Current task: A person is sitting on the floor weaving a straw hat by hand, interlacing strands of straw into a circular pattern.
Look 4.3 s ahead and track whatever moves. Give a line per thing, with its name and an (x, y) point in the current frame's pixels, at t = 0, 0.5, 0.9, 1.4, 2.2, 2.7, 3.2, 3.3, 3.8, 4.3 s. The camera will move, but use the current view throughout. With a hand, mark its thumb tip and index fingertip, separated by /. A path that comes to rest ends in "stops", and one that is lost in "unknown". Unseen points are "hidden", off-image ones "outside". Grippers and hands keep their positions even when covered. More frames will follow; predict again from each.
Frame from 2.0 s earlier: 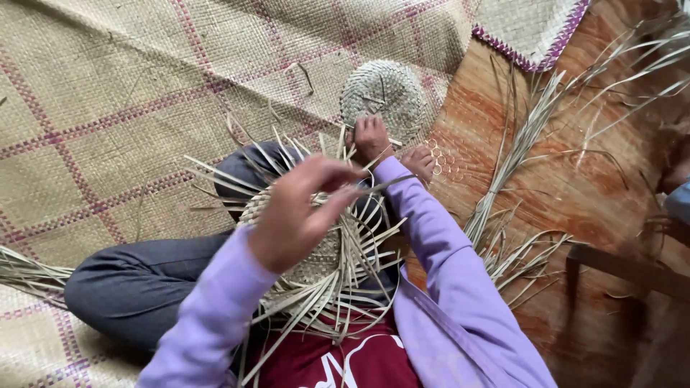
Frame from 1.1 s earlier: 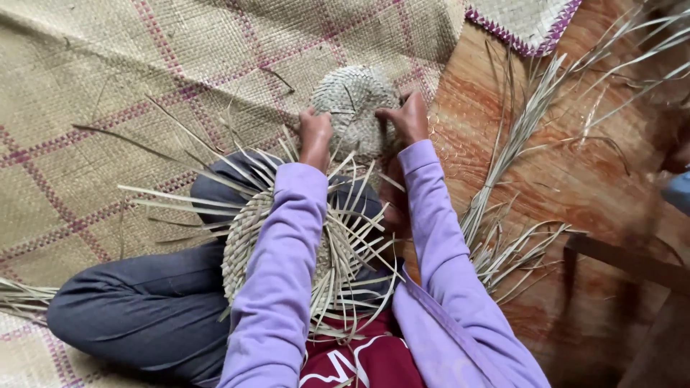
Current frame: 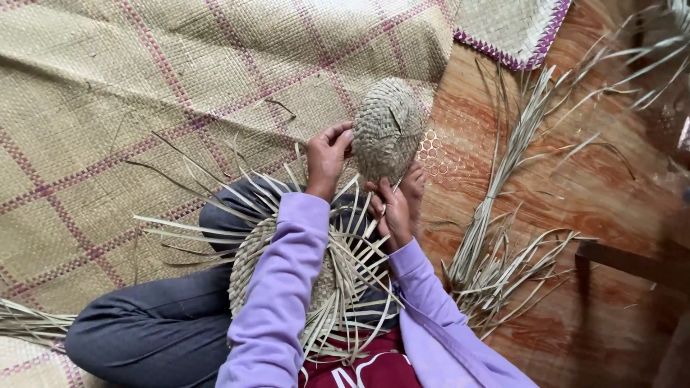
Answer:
small round woven straw disc: (387, 130) (377, 135) (374, 135) (375, 134) (373, 135) (372, 135) (376, 133) (376, 133) (374, 136) (401, 164)
left hand: (349, 133)/(350, 123) (343, 125)/(347, 125) (342, 123)/(346, 124) (348, 125)/(347, 119) (345, 127)/(343, 113) (330, 123)/(335, 115) (341, 128)/(345, 118) (342, 128)/(346, 118) (345, 132)/(345, 111) (378, 151)/(383, 148)
right hand: (387, 178)/(385, 185) (385, 178)/(384, 185) (383, 179)/(384, 185) (383, 179)/(385, 185) (383, 179)/(383, 185) (384, 179)/(384, 184) (386, 179)/(386, 180) (386, 178)/(386, 181) (393, 178)/(385, 189) (440, 170)/(446, 171)

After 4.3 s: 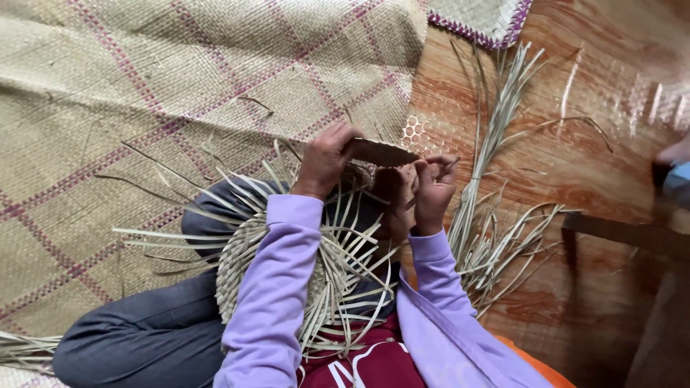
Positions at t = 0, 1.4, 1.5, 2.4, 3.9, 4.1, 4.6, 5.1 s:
small round woven straw disc: (381, 153) (362, 149) (365, 148) (372, 129) (218, 254) stops
unfinished straw hat with loose strands: (282, 269) (282, 269) (282, 269) (282, 269) (282, 269) (282, 269) (267, 279) (263, 279)
left hand: (359, 141)/(363, 138) (354, 126)/(363, 125) (355, 125)/(359, 115) (340, 125)/(348, 122) (147, 311)/(138, 301) (183, 332)/(174, 317) (226, 325)/(213, 303) (223, 322)/(208, 307)
right hand: (423, 157)/(429, 158) (376, 170)/(383, 171) (367, 175)/(375, 174) (344, 162)/(354, 162) (386, 309)/(384, 314) (274, 311)/(259, 323) (223, 311)/(209, 316) (225, 306)/(218, 316)

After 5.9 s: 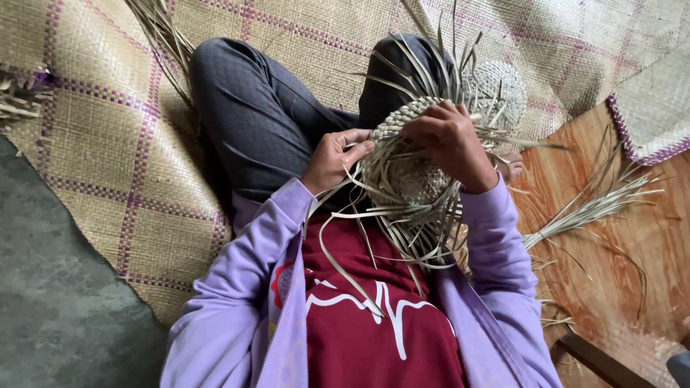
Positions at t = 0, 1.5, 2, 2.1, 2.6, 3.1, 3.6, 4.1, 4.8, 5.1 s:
left hand: (374, 143)/(380, 135) (374, 145)/(378, 134) (361, 139)/(370, 133) (352, 135)/(369, 123) (372, 134)/(376, 132) (364, 113)/(360, 108) (369, 142)/(364, 140) (372, 144)/(368, 139) (380, 139)/(377, 128) (378, 138)/(385, 131)
right hand: (409, 131)/(402, 133) (401, 133)/(404, 126) (398, 130)/(400, 125) (398, 129)/(401, 125) (401, 129)/(402, 125) (398, 127)/(401, 121) (397, 130)/(402, 124) (393, 135)/(399, 129) stops

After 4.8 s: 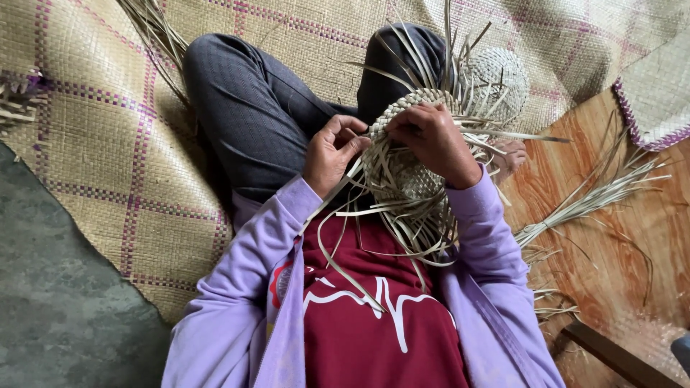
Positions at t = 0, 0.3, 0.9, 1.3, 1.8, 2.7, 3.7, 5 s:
left hand: (372, 138)/(368, 127) (370, 138)/(376, 130) (375, 141)/(370, 133) (370, 143)/(370, 137) (365, 142)/(366, 135) (369, 146)/(357, 122) (369, 149)/(364, 142) (362, 145)/(361, 138)
right hand: (389, 134)/(394, 128) (389, 134)/(395, 129) (390, 137)/(395, 132) (395, 136)/(389, 134) (444, 131)/(430, 130) (396, 137)/(397, 127) (424, 143)/(427, 134) (404, 139)/(409, 130)

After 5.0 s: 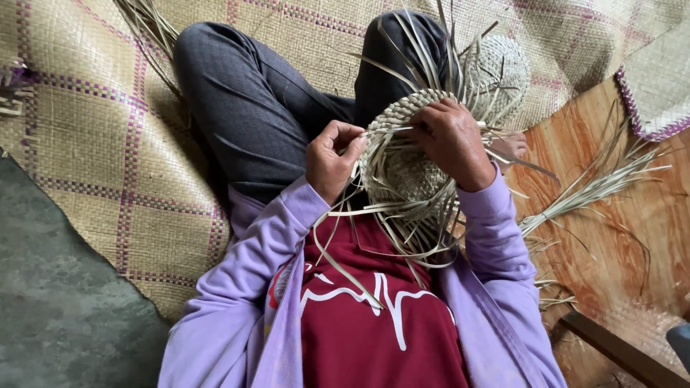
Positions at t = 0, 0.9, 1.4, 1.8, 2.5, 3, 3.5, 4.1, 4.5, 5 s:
right hand: (408, 134)/(414, 124) (398, 135)/(405, 126) (404, 135)/(406, 124) (420, 128)/(424, 120) (425, 128)/(429, 119) (428, 128)/(430, 120) (416, 130)/(419, 120) (395, 132)/(403, 123) (396, 131)/(401, 122) (388, 128)/(395, 121)

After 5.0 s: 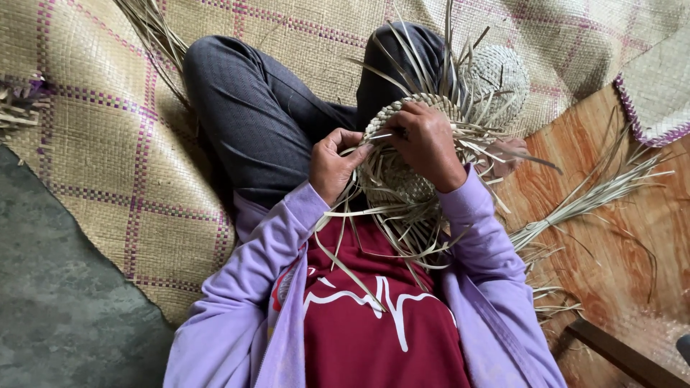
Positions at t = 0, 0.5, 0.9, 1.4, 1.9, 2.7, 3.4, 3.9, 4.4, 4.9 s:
unfinished straw hat with loose strands: (409, 162) (408, 160) (408, 159) (409, 160) (409, 161) (409, 162) (409, 159) (413, 161) (429, 166) (440, 173)
left hand: (373, 148)/(363, 139) (370, 143)/(360, 136) (355, 134)/(359, 138) (366, 146)/(364, 139) (376, 165)/(367, 134) (370, 153)/(371, 133) (369, 150)/(370, 132) (379, 148)/(380, 132) (387, 148)/(395, 132) (360, 134)/(368, 127)
right hand: (384, 135)/(391, 128) (377, 135)/(384, 127) (389, 131)/(393, 125) (389, 134)/(393, 127) (376, 156)/(384, 148) (402, 133)/(394, 137) (399, 128)/(399, 133) (393, 130)/(402, 128) (400, 135)/(408, 132) (408, 141)/(421, 138)

